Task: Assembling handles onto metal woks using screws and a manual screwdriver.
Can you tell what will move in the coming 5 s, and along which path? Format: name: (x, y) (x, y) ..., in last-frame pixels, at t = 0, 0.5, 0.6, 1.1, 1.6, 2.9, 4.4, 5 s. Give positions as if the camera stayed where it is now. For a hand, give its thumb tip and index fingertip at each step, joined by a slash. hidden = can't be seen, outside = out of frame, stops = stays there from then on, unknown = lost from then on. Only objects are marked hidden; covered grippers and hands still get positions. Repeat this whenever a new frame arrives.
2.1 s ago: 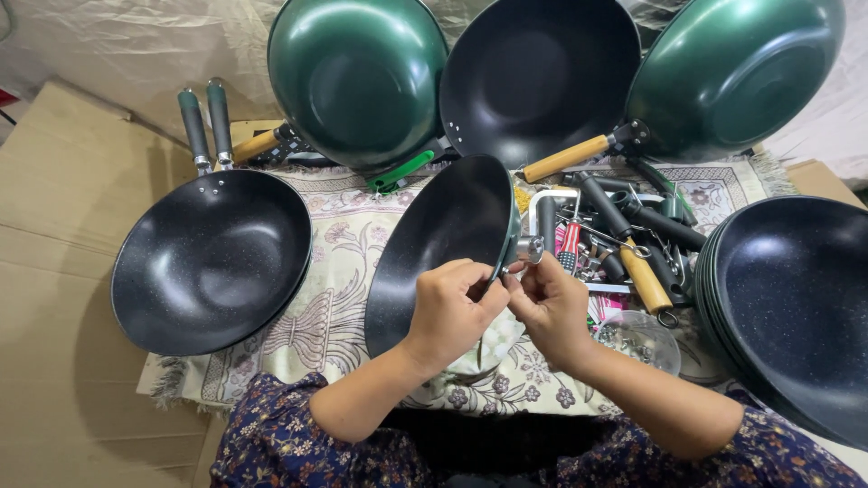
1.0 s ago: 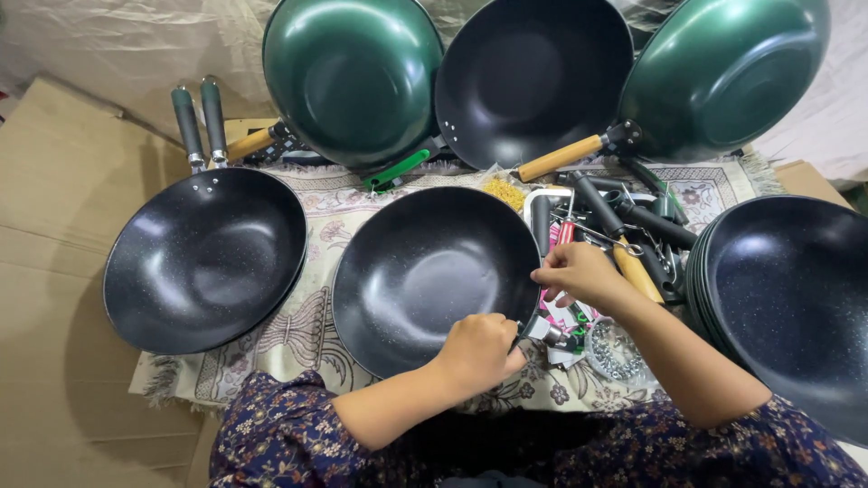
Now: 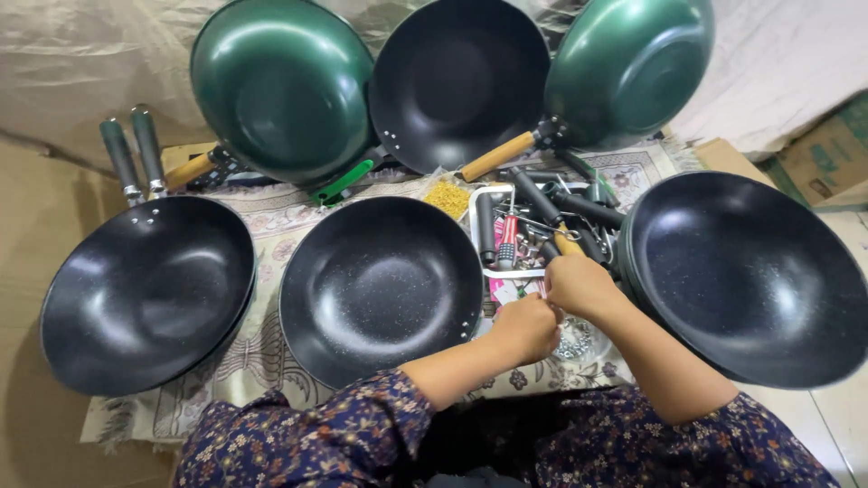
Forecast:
small silver screw: hidden hidden hidden hidden hidden (452, 261) (476, 309) (476, 312)
left hand: (557, 330)/(544, 328) (565, 331)/(561, 330) (564, 332)/(561, 329) (563, 331)/(560, 331) (573, 335)/(562, 326) (452, 260)/(455, 264) (469, 312)/(467, 311) (472, 315)/(470, 312)
right hand: (546, 294)/(543, 295) (571, 298)/(571, 306) (570, 298)/(569, 308) (570, 297)/(568, 309) (576, 283)/(567, 236) (457, 264)/(455, 253) (489, 293)/(499, 301) (491, 294)/(500, 300)

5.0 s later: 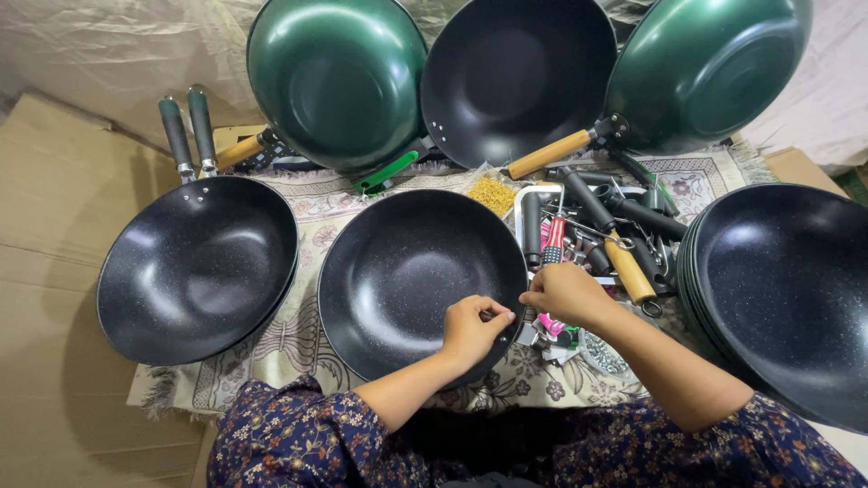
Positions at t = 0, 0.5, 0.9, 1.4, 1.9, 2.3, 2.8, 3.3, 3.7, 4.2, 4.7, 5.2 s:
left hand: (507, 318)/(506, 315) (505, 319)/(506, 318) (506, 321)/(508, 322) (517, 347)/(508, 319) (510, 332)/(512, 311) (513, 345)/(509, 322) (533, 335)/(526, 309) (590, 327)/(587, 326) (591, 321)/(585, 325) (592, 329)/(594, 319) (598, 319)/(597, 320) (600, 319)/(599, 320)
right hand: (530, 299)/(539, 306) (528, 297)/(539, 306) (527, 298)/(539, 308) (521, 292)/(529, 307) (523, 281)/(530, 298) (525, 296)/(530, 312) (590, 308)/(593, 312) (604, 320)/(604, 322) (603, 316)/(605, 326) (604, 312)/(601, 324) (602, 320)/(600, 325) (602, 320)/(599, 328)

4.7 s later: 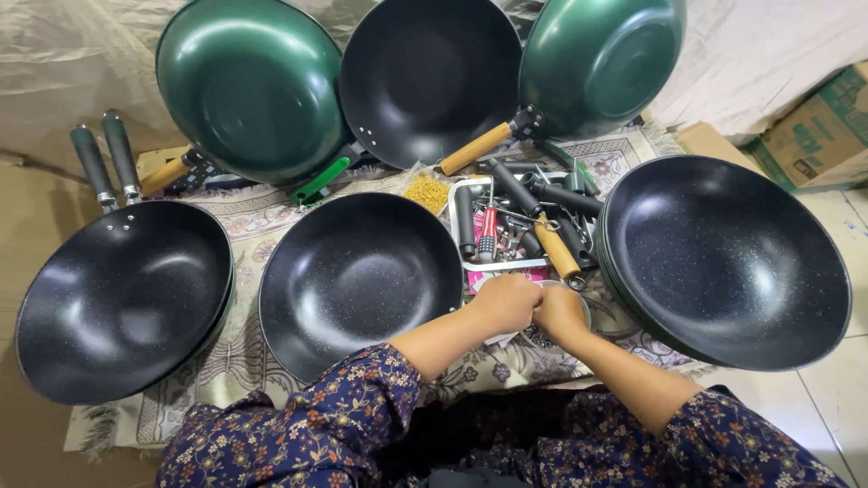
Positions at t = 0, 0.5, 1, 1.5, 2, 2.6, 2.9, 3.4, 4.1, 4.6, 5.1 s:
black wok with green outside and metal handle socket: (361, 291) (361, 291) (361, 291) (361, 291) (363, 302) (351, 291) (348, 284) (346, 270) stops
left hand: (527, 307)/(527, 308) (530, 306)/(531, 307) (525, 303)/(529, 307) (441, 289)/(449, 286) (458, 364)/(443, 320) (434, 320)/(432, 296) (428, 307)/(422, 286) (400, 281)/(397, 258) (401, 285)/(401, 260) stops
right hand: (537, 307)/(536, 312) (537, 307)/(536, 314) (529, 311)/(533, 310) (475, 299)/(483, 295) (450, 292)/(459, 295) (451, 258)/(453, 262) (450, 237)/(453, 236) (417, 261)/(422, 250) (414, 259)/(409, 258) (420, 257)/(420, 249) (417, 258)/(422, 249)

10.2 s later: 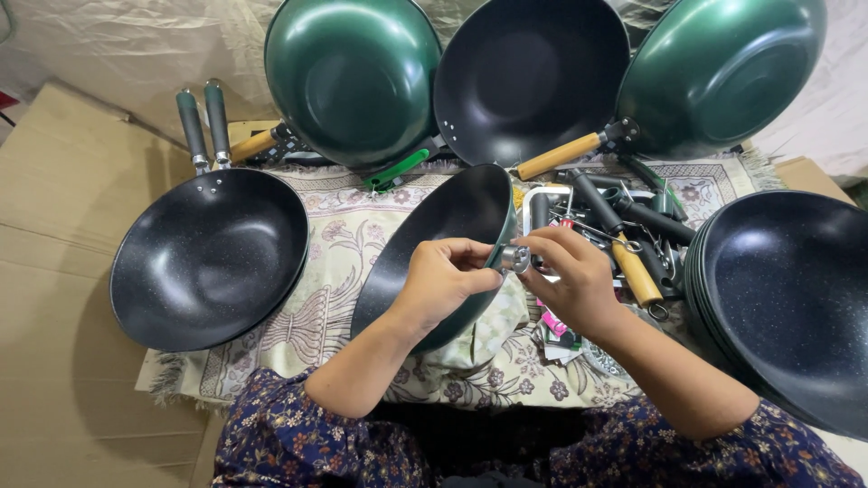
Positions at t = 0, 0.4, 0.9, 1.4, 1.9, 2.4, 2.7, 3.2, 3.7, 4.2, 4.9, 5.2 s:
right hand: (521, 258)/(516, 244) (515, 256)/(512, 247) (514, 258)/(511, 249) (514, 257)/(512, 250) (515, 260)/(511, 253) (517, 258)/(514, 248) (518, 258)/(515, 250) (514, 262)/(514, 245) (514, 269)/(517, 247) (510, 266)/(517, 250) (511, 272)/(517, 258) (503, 276)/(516, 268)

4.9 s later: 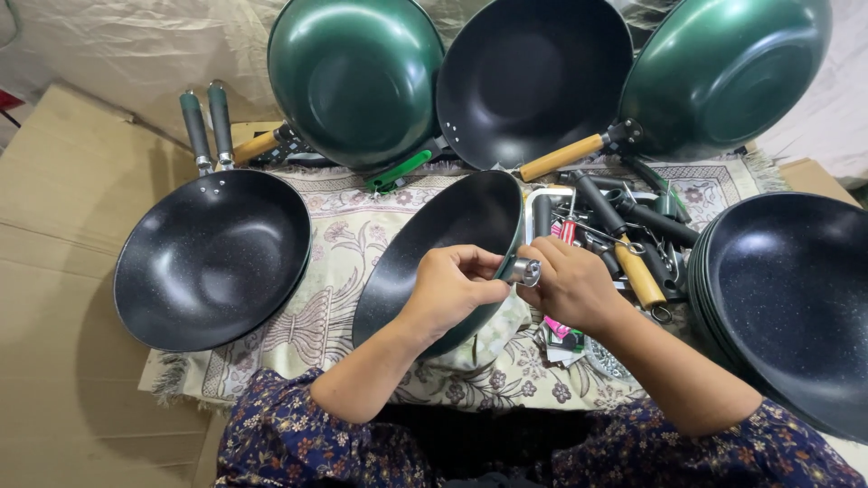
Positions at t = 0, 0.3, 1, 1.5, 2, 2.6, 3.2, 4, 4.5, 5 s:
black wok with green outside and metal handle socket: (437, 263) (437, 262) (437, 263) (436, 264) (447, 283) (451, 274) (435, 285) (426, 260) (429, 257) (446, 267)
left hand: (509, 292)/(505, 266) (509, 293)/(508, 267) (511, 295)/(509, 268) (505, 296)/(506, 268) (509, 345)/(520, 326) (476, 352)/(501, 338) (440, 387)/(453, 377) (348, 298)/(341, 284) (349, 274)/(325, 260) (357, 226)/(339, 212)
right hand: (515, 272)/(522, 258) (508, 276)/(521, 268) (506, 274)/(517, 268) (507, 273)/(519, 273) (540, 219)/(553, 217) (549, 260)/(545, 231) (537, 263)/(539, 259) (503, 221)/(521, 204) (501, 207)/(507, 198) (540, 281)/(547, 270)

